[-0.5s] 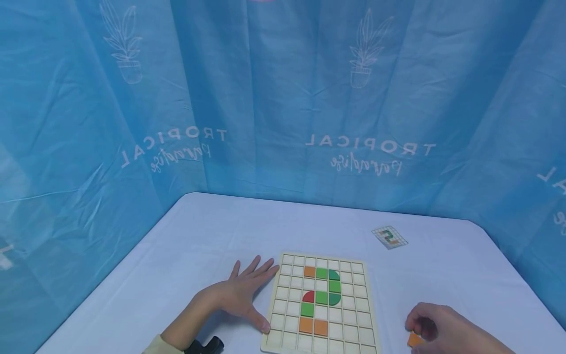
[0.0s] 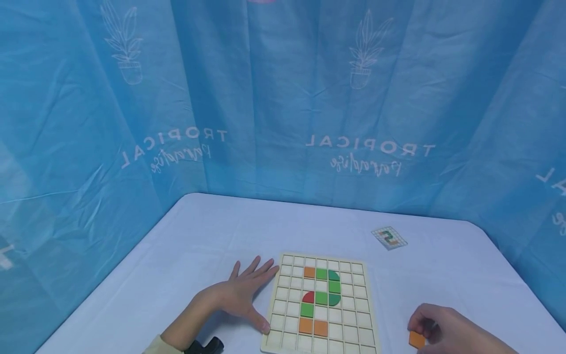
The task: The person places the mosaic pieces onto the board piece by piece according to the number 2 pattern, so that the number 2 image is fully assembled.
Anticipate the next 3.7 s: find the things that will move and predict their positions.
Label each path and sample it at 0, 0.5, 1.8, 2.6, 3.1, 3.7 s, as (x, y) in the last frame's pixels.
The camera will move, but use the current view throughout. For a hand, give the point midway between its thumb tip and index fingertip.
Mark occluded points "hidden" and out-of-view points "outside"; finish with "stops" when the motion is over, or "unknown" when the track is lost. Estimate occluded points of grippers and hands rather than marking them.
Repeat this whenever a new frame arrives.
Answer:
orange square mosaic tile: (417, 340) (416, 339) (373, 311) (351, 315) (339, 323) hidden
right hand: (408, 340) (406, 338) (364, 310) (342, 314) (330, 323) unknown

